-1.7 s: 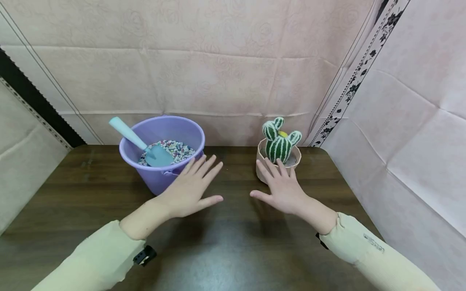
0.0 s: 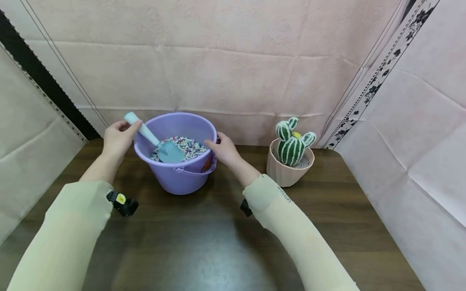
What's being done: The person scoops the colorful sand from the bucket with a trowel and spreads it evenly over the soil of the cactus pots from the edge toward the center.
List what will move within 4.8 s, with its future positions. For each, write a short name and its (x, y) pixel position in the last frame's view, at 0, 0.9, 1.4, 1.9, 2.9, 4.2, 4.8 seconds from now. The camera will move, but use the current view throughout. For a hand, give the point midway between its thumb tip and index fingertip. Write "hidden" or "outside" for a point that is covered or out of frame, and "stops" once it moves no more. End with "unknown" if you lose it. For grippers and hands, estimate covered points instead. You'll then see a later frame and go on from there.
light blue trowel: (157, 142) (155, 136) (160, 138) (162, 144) (171, 147) (166, 142) (169, 142)
left hand: (134, 120) (140, 110) (145, 115) (153, 134) (164, 139) (154, 131) unknown

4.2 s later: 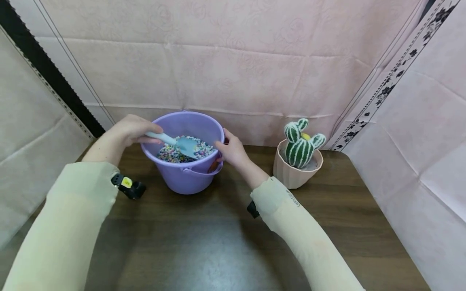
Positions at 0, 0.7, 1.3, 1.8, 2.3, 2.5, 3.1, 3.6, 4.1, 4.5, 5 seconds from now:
light blue trowel: (173, 142) (177, 143) (181, 143) (175, 140) (171, 139) (170, 138) (171, 132) (176, 129) (184, 125) (197, 123) (212, 125)
right hand: (215, 135) (216, 135) (215, 135) (213, 134) (224, 132) (239, 129) (278, 125) (335, 130) (322, 148) (316, 151) (313, 155)

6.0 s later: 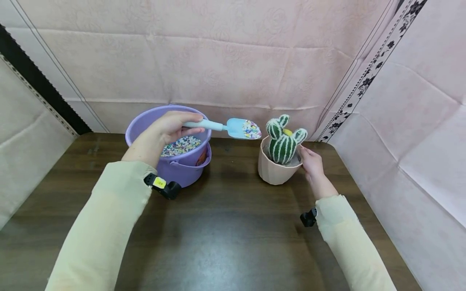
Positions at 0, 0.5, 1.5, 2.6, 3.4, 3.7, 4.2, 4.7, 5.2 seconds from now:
light blue trowel: (222, 127) (233, 132) (238, 140) (241, 142) (243, 141) (243, 139) stops
left hand: (202, 118) (212, 123) (218, 129) (224, 132) (230, 131) (231, 129) (233, 128) stops

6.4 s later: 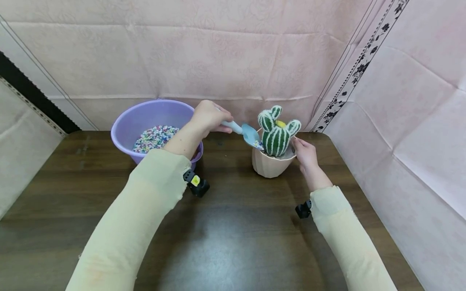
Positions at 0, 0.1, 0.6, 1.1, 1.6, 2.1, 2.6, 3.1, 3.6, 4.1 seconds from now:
light blue trowel: (240, 130) (240, 130) (245, 131) (244, 129) (213, 112) (161, 105) (139, 121) (136, 124) (143, 131) (149, 133)
left hand: (230, 118) (231, 118) (236, 115) (235, 114) (198, 98) (140, 83) (126, 97) (130, 98) (136, 112) (135, 115)

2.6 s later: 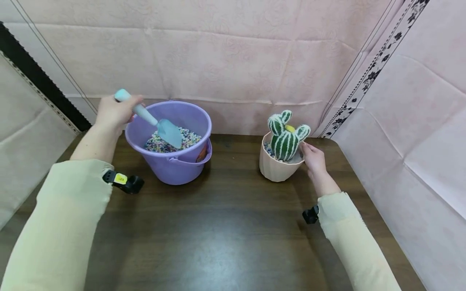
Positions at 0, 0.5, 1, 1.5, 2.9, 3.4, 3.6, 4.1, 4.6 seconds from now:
light blue trowel: (153, 121) (150, 124) (156, 131) (161, 133) (164, 133) (167, 133) (168, 133) (167, 127) (166, 121)
left hand: (142, 98) (145, 99) (150, 113) (149, 116) (153, 118) (153, 116) (152, 114) (148, 108) (142, 103)

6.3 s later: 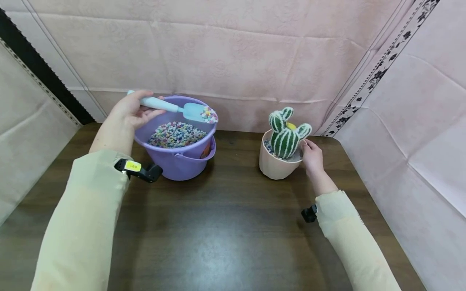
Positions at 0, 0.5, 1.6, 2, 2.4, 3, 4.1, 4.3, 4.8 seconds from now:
light blue trowel: (176, 109) (189, 110) (226, 116) (234, 119) (240, 122) (242, 125) (247, 130) stops
left hand: (151, 91) (168, 92) (203, 98) (212, 101) (221, 105) (223, 107) (230, 110) stops
right hand: (302, 141) (301, 139) (307, 146) stops

